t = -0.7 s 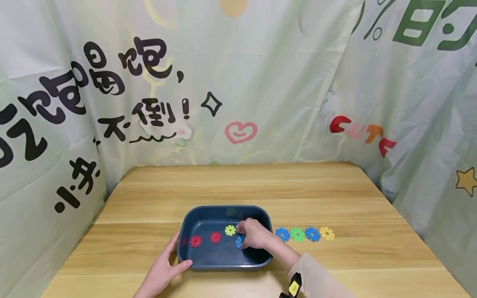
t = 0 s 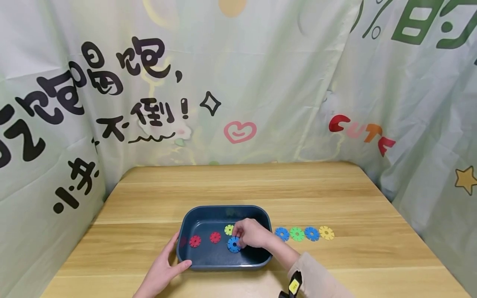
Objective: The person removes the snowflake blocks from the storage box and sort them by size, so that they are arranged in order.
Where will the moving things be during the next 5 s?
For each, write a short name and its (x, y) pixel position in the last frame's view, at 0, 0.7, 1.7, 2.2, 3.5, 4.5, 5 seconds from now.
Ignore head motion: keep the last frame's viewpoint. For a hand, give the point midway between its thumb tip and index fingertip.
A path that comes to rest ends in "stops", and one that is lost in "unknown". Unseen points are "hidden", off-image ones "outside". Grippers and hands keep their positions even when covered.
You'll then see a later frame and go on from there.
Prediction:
large blue snowflake block: (234, 244) (249, 219) (323, 213) (340, 225) (341, 233) stops
right hand: (240, 244) (256, 219) (331, 212) (346, 224) (350, 229) (301, 204) (262, 211)

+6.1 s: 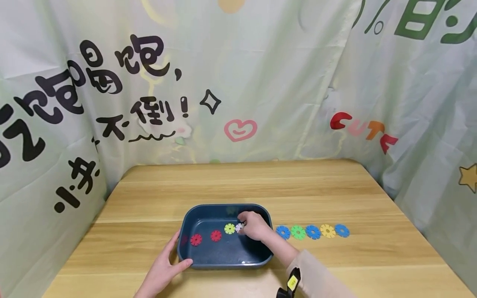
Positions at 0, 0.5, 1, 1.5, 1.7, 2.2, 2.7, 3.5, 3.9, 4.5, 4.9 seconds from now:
small white snowflake block: (241, 228) (237, 233) (236, 235) (233, 236) (232, 231) (251, 215) (299, 214) (352, 224) (356, 229) stops
right hand: (242, 227) (240, 235) (240, 237) (237, 235) (236, 230) (257, 215) (306, 214) (358, 225) (363, 230) (363, 229) (362, 222)

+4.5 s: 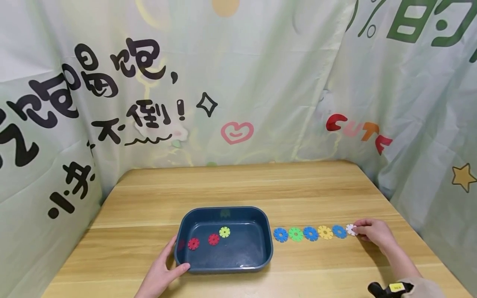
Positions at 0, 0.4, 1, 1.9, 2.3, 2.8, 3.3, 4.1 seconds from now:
small yellow-green snowflake block: (225, 232) (225, 232) (225, 232) (225, 232) (225, 232) (224, 233) (227, 235) (245, 218)
right hand: (360, 229) (359, 223) (315, 203) (235, 221) (228, 227) (226, 233) (229, 237) (248, 217)

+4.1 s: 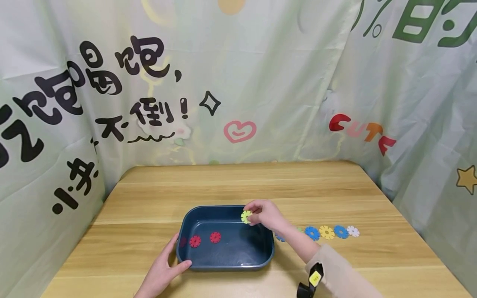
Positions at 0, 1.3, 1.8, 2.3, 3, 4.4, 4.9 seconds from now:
small yellow-green snowflake block: (247, 217) (355, 218) (366, 228) stops
right hand: (250, 216) (361, 216) (371, 228) (372, 229) (374, 225) (266, 206) (223, 228)

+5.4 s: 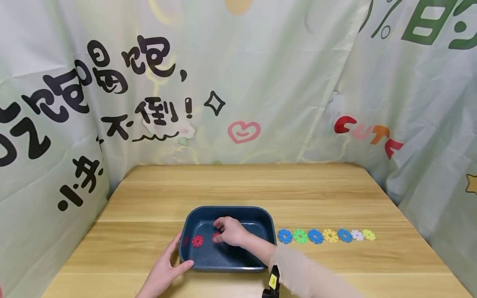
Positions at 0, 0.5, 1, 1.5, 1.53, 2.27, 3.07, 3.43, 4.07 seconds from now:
small red snowflake block: (217, 238) (217, 238) (221, 236) (229, 225) (231, 224) (282, 213) (361, 223) (381, 229) (381, 234)
right hand: (216, 236) (219, 241) (221, 239) (231, 225) (233, 224) (286, 213) (366, 223) (387, 229) (392, 235)

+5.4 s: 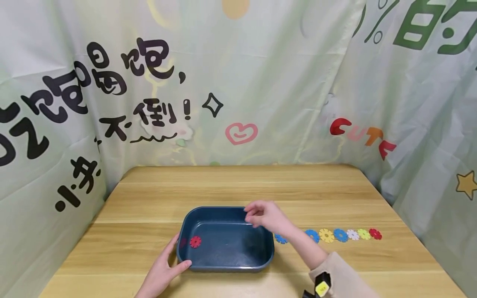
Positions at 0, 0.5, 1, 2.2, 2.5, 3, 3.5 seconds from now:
small red snowflake block: (195, 242) (195, 242) (195, 242) (198, 244) (203, 246) (218, 235) hidden
right hand: (249, 218) (209, 234) (200, 238) (203, 244) (206, 245) (221, 234) unknown

